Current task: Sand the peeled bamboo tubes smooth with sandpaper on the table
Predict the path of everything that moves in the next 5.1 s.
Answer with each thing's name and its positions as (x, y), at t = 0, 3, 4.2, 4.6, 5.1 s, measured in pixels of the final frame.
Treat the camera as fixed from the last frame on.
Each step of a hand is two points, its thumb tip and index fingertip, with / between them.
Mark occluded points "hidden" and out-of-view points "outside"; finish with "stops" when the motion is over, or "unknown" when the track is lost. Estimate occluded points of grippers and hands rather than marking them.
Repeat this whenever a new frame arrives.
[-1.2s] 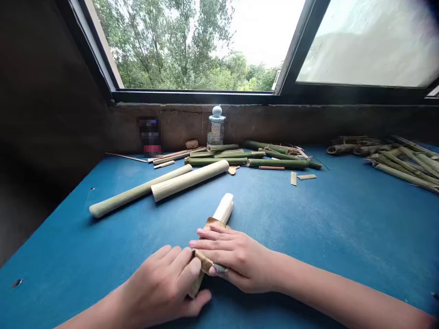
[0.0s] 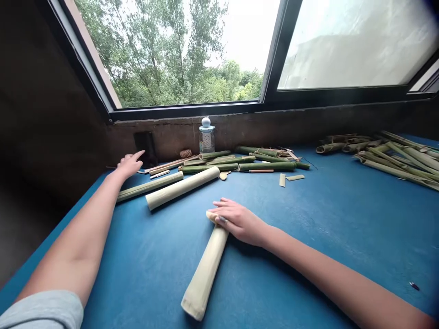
short peeled bamboo tube with notched end: (213, 253) (202, 291) (203, 216) (202, 215) (200, 208)
piece of tan sandpaper: (215, 217) (188, 297) (197, 215) (200, 215) (212, 193)
left hand: (142, 162)/(142, 152) (140, 171)/(141, 170) (148, 165)/(142, 166) (149, 162)/(143, 164) (143, 155)/(142, 161)
right hand: (211, 234)/(200, 234) (197, 322)/(179, 305) (208, 222)/(197, 214) (211, 220)/(200, 213) (216, 207)/(205, 200)

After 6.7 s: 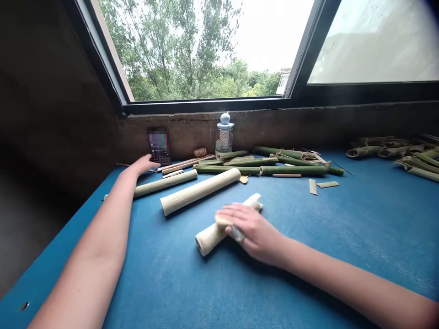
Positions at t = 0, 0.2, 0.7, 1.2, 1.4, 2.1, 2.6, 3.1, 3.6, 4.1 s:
short peeled bamboo tube with notched end: (230, 224) (231, 223) (228, 220) (239, 230) (241, 230) (247, 234) (248, 229) (245, 227) (248, 226) (246, 223)
piece of tan sandpaper: (228, 222) (228, 221) (240, 203) (227, 241) (234, 224) (228, 246) (231, 237) (238, 223) (235, 228) (244, 210)
left hand: (160, 165)/(159, 160) (162, 163)/(159, 158) (167, 165)/(155, 157) (166, 151)/(151, 150) (168, 152)/(149, 151) (162, 149)/(158, 152) (167, 163)/(162, 153) (160, 163)/(159, 157) (167, 164)/(159, 153) (161, 163)/(160, 158)
right hand: (228, 226)/(215, 216) (229, 227)/(215, 220) (235, 219)/(221, 212) (233, 242)/(216, 230) (231, 237)/(220, 236) (232, 247)/(217, 237) (232, 251)/(215, 239) (238, 231)/(224, 223) (236, 236)/(222, 225) (243, 217)/(231, 209)

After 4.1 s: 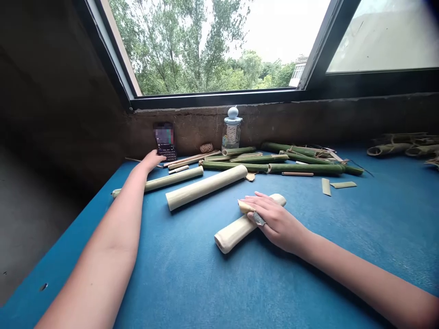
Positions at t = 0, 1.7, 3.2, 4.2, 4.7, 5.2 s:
short peeled bamboo tube with notched end: (251, 222) (257, 209) (257, 207) (264, 215) (264, 215) (274, 226)
piece of tan sandpaper: (250, 209) (251, 205) (263, 191) (263, 215) (272, 205) (262, 230)
left hand: (166, 158)/(166, 153) (164, 150)/(165, 153) (166, 154)/(166, 153) (161, 143)/(163, 149) (163, 143)/(165, 149) (166, 138)/(164, 152)
right hand: (248, 217)/(236, 208) (256, 204)/(243, 198) (258, 203)/(246, 197) (272, 213)/(254, 200) (275, 215)/(257, 203) (271, 228)/(251, 220)

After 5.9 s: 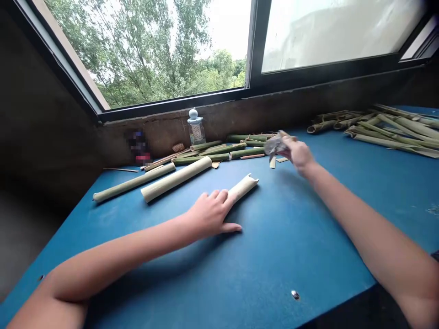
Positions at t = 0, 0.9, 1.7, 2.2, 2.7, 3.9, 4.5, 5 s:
short peeled bamboo tube with notched end: (232, 196) (157, 176) (161, 184) stops
piece of tan sandpaper: (275, 146) (263, 159) (203, 184) (198, 208) (186, 231) (194, 210) (198, 201) (198, 240)
long thick peeled bamboo tube: (177, 179) (177, 179) (206, 202) (207, 202) (200, 205) (205, 216) stops
left hand: (242, 226)/(237, 197) (145, 183)/(148, 181) (185, 244)/(204, 234) (190, 242)/(205, 231) (190, 255)/(200, 242) (193, 267)/(205, 250) (193, 268)/(208, 250) (195, 271)/(207, 253)
right hand: (272, 139)/(268, 140) (258, 157)/(256, 158) (203, 190)/(197, 187) (200, 201)/(190, 204) (189, 229)/(182, 234) (196, 208)/(194, 214) (198, 206)/(194, 211) (195, 233)/(183, 237)

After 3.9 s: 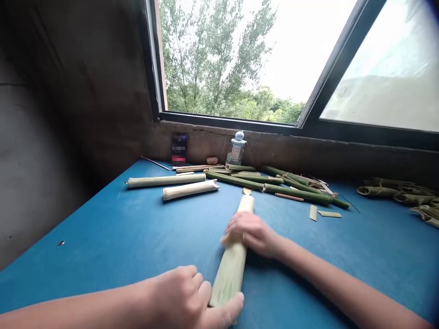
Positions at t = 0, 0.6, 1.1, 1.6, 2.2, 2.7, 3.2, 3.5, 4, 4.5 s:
piece of tan sandpaper: (233, 237) (238, 227) (230, 275) (247, 219) (234, 257) (233, 264) (242, 233) (237, 234) (238, 241) (230, 257)
long thick peeled bamboo tube: (237, 247) (241, 251) (237, 250) (240, 255) (239, 244) (240, 242) (239, 237) (238, 237) (238, 239) (233, 234)
left hand: (217, 310)/(237, 295) (215, 310)/(240, 296) (220, 317)/(239, 299) (217, 314)/(241, 299) (223, 322)/(241, 297) (177, 169)/(182, 167) (178, 144)/(178, 135) (171, 156)/(173, 145) (170, 165)/(176, 164) (168, 161)/(174, 160)
right hand: (239, 236)/(229, 241) (240, 234)/(229, 237) (230, 266)/(211, 262) (252, 223)/(237, 214) (240, 256)/(223, 249) (238, 251)/(223, 248) (245, 231)/(230, 225) (241, 230)/(227, 227) (244, 234)/(229, 230) (235, 253)/(218, 241)

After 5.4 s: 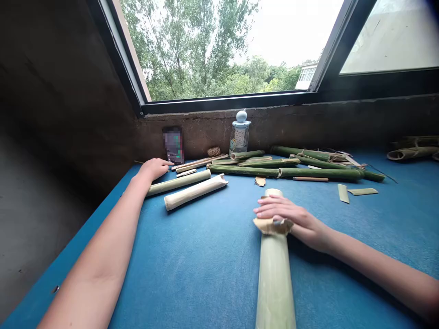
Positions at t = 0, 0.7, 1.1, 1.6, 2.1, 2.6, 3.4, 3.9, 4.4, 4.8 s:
piece of tan sandpaper: (272, 224) (272, 222) (267, 223) (270, 221) (265, 249) (266, 237) (264, 266) (265, 258) (263, 268) (265, 268)
long thick peeled bamboo tube: (274, 258) (274, 258) (273, 261) (274, 261) (270, 264) stops
left hand: (166, 168)/(172, 165) (165, 168)/(171, 165) (169, 169)/(176, 162) (173, 167)/(179, 162) (172, 167)/(178, 163) (174, 169)/(180, 165) (174, 170)/(181, 162) (172, 171)/(180, 164) (174, 170)/(182, 161) (172, 169)/(180, 159)
right hand: (277, 224)/(257, 222) (274, 217)/(258, 214) (273, 219)/(255, 212) (274, 218)/(255, 212) (269, 248)/(248, 239) (271, 233)/(251, 226) (268, 267)/(245, 256) (269, 252)/(248, 245) (268, 266)/(246, 256) (270, 266)/(247, 255)

